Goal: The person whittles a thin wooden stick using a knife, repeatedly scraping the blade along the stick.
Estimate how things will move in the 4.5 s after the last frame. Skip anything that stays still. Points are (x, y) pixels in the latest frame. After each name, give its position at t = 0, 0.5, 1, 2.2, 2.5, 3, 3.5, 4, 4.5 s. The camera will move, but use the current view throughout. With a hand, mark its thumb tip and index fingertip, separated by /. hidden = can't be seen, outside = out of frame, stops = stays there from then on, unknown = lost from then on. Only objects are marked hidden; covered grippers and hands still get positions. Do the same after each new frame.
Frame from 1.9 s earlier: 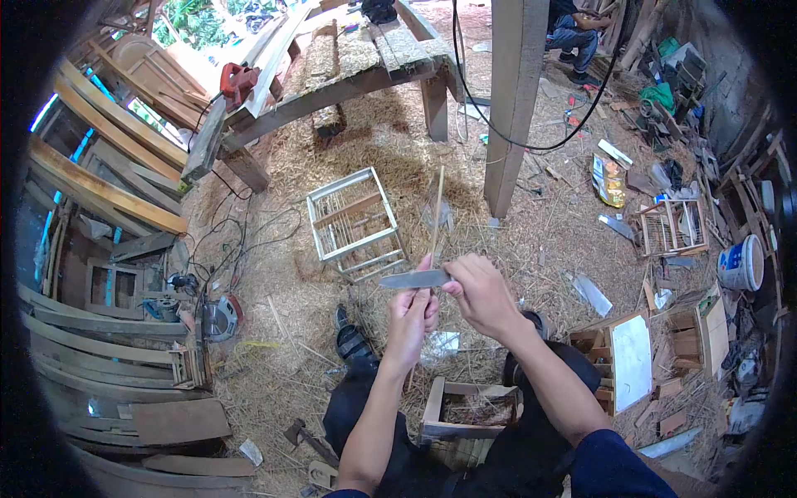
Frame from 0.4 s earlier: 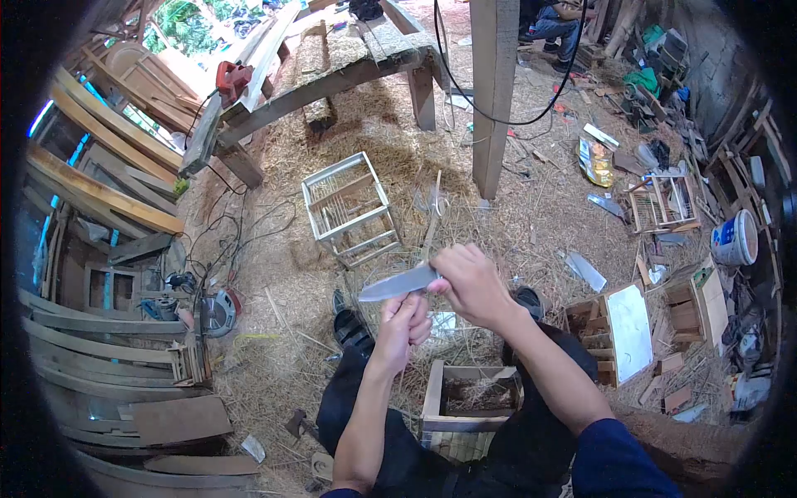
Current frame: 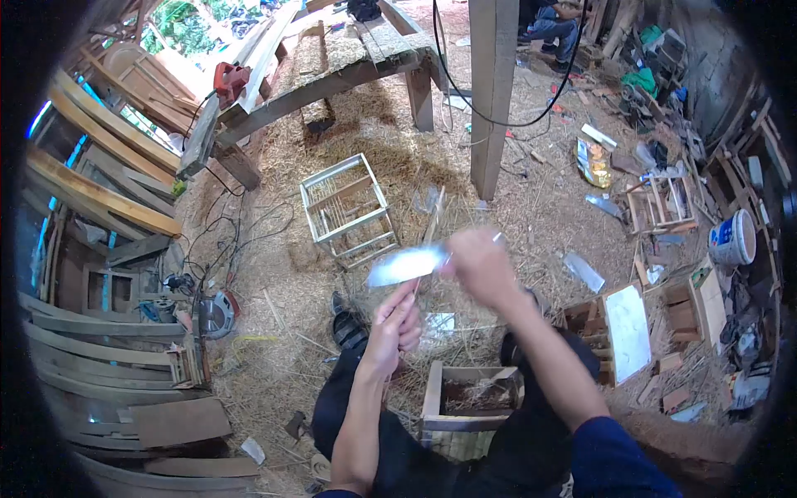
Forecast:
steel knife with dark handle: (421, 261) (408, 265) (403, 273) (414, 255) (423, 266) (472, 231) (427, 261) (417, 239) (400, 231)
thin wooden stick: (425, 247) (396, 243) (409, 236) (419, 222) (428, 229) (402, 261) (398, 284) (344, 214) (336, 175)
left hand: (409, 297)/(418, 277) (392, 276)/(392, 254) (401, 271)/(405, 245) (413, 260)/(409, 237) (422, 274)/(420, 247) (401, 294)/(397, 271) (389, 296)/(389, 286) (387, 272)/(344, 251) (375, 240)/(387, 239)
right hand: (444, 262)/(452, 250) (418, 273)/(431, 265) (411, 281)/(423, 259) (428, 261)/(438, 253) (435, 268)/(445, 254) (478, 244)/(489, 236) (450, 269)/(445, 253) (409, 268)/(414, 270) (392, 259)/(390, 267)

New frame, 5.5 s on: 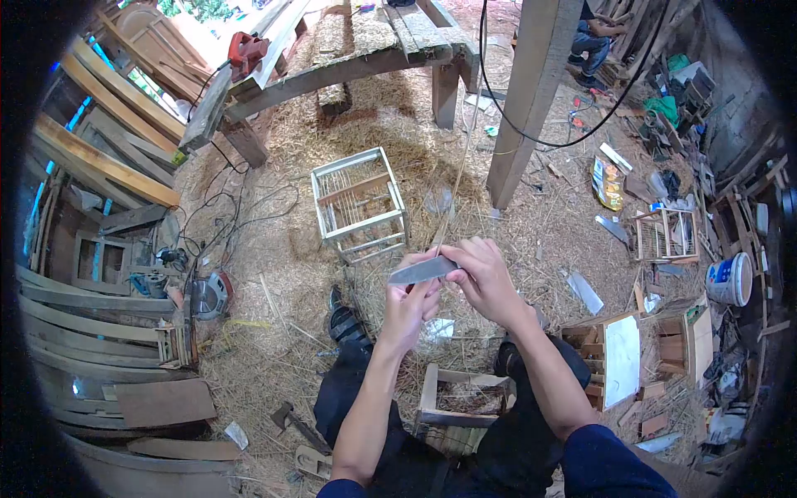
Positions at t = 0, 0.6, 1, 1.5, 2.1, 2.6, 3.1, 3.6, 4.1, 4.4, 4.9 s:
steel knife with dark handle: (435, 266) (458, 288) (537, 241) (452, 283) (432, 271) (482, 218) (453, 256) (435, 286) (434, 312) (455, 309) (443, 326)
thin wooden stick: (450, 209) (458, 237) (460, 280) (460, 240) (448, 219) (462, 254) (461, 240) (442, 261) (449, 274) (459, 283) (446, 288)
left hand: (432, 269)/(435, 252) (434, 316)/(439, 305) (436, 334)/(441, 314) (441, 298)/(446, 289) (433, 276)/(430, 248) (450, 296)/(454, 277) (433, 295)/(439, 280) (437, 298)/(436, 288) (437, 320)/(437, 294) (445, 326)/(449, 307) (441, 327)/(441, 300)
right hand: (446, 277)/(442, 249) (472, 291)/(467, 269) (550, 251)/(554, 233) (464, 293)/(465, 268) (437, 285)/(440, 253) (484, 230)/(491, 210) (452, 271)/(457, 245) (436, 303)/(443, 272) (435, 330)/(441, 292) (459, 321)/(464, 291) (441, 346)/(451, 311)

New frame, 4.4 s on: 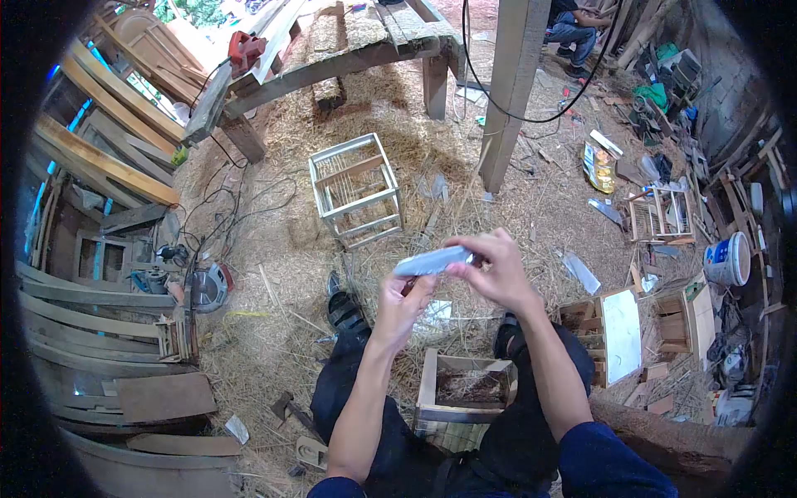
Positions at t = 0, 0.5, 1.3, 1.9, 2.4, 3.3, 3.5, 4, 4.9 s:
steel knife with dark handle: (445, 259) (433, 275) (561, 199) (477, 227) (420, 237) (405, 220) (397, 232) (406, 269) (480, 228)
thin wooden stick: (447, 234) (436, 242) (467, 271) (437, 237) (419, 213) (419, 185) (414, 193) (424, 222) (456, 265)
left hand: (436, 275)/(439, 259) (433, 280)/(432, 254) (448, 302)/(458, 287) (426, 265)/(430, 250) (410, 244)/(417, 236) (413, 220)/(415, 206) (408, 230)/(409, 213) (416, 268)/(416, 246) (443, 294)/(450, 274)
right hand: (449, 269)/(452, 241) (432, 293)/(441, 261) (552, 211)/(560, 203) (474, 239)/(487, 226) (423, 254)/(430, 224) (425, 232)/(428, 219) (421, 243)/(421, 232) (431, 277)/(429, 266) (498, 246)/(497, 239)

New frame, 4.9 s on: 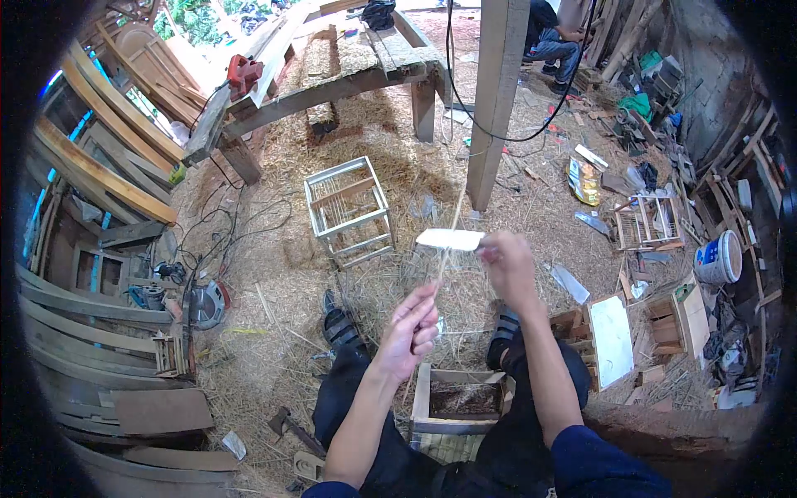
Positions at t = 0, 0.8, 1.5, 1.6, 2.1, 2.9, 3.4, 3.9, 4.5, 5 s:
steel knife with dark handle: (462, 240) (453, 258) (555, 207) (578, 210) (461, 258) (453, 272) (461, 283) (524, 222) (480, 280) (449, 277)
thin wooden stick: (441, 274) (441, 248) (486, 273) (477, 271) (473, 245) (448, 254) (475, 256) (461, 268) (475, 289) (464, 257)
left hand: (429, 301)/(436, 283) (439, 268)/(447, 264) (473, 289)/(484, 286) (461, 281)/(469, 278) (468, 260)/(469, 243) (443, 271)/(443, 262) (466, 276)/(468, 263) (449, 287)/(455, 272) (464, 304)/(472, 292) (454, 278)/(458, 259)
right hand: (479, 256)/(478, 249) (469, 275)/(475, 265) (557, 225)/(563, 224) (583, 230)/(587, 230) (483, 270)/(484, 262) (468, 279)/(478, 270) (476, 291)/(487, 277) (526, 236)/(535, 241) (490, 278)/(502, 276) (461, 289)/(470, 283)

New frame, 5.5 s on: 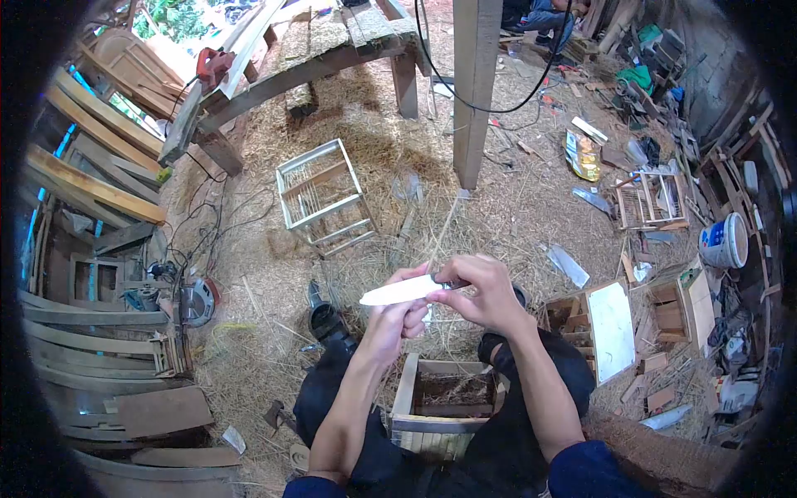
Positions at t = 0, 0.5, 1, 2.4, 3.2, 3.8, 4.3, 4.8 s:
steel knife with dark handle: (417, 288) (493, 210) (415, 268) (411, 267) (395, 277) (523, 192) (395, 274) (466, 209)
thin wooden stick: (433, 255) (418, 270) (408, 247) (425, 250) (415, 260) (392, 268) (399, 253) (437, 260)
left hand: (421, 290)/(424, 268) (407, 291)/(416, 279) (398, 283)/(406, 267) (412, 281)/(418, 280) (405, 278)/(413, 276) (386, 291)/(392, 274) (393, 273)/(399, 258) (426, 278)/(432, 261)
right hand: (434, 298)/(444, 282) (506, 222)/(512, 227) (432, 276)/(443, 264) (433, 273)/(444, 263) (409, 293)/(426, 282) (527, 211)/(536, 218) (419, 290)/(412, 274) (477, 228)/(479, 224)

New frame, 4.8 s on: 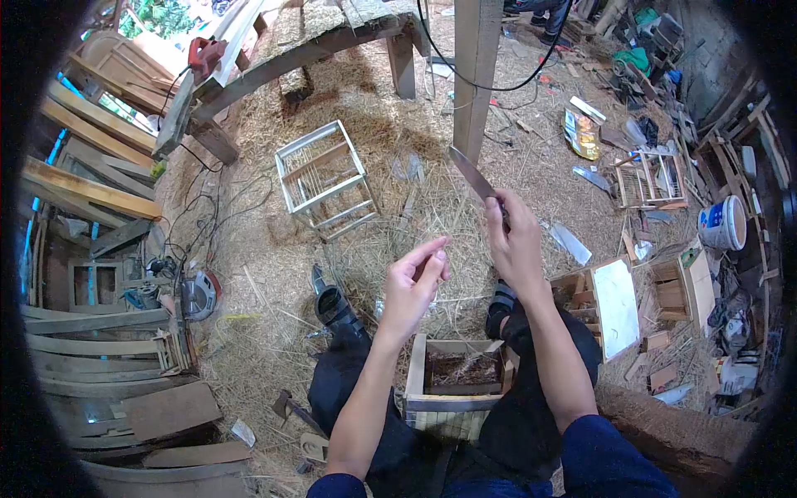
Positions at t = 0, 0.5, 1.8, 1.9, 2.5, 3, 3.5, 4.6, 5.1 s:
steel knife with dark handle: (479, 184) (475, 181) (460, 164) (421, 210) (410, 225) (437, 190) (424, 195) (419, 219) (423, 223)
thin wooden stick: (451, 237) (446, 238) (435, 214) (437, 203) (419, 216) (420, 237) stops
left hand: (442, 254)/(445, 238) (434, 260)/(436, 243) (431, 227)/(430, 221) (427, 226)/(426, 222) (411, 240)/(416, 233) (415, 258)/(415, 247) (417, 253)/(416, 240) stops
right hand: (491, 203)/(493, 199) (486, 194)/(490, 199) (462, 185)/(464, 191) (441, 210)/(447, 213) (422, 231)/(439, 234) (446, 204)/(459, 212) (439, 210)/(443, 213) (434, 229)/(437, 229) (437, 227)/(444, 234)

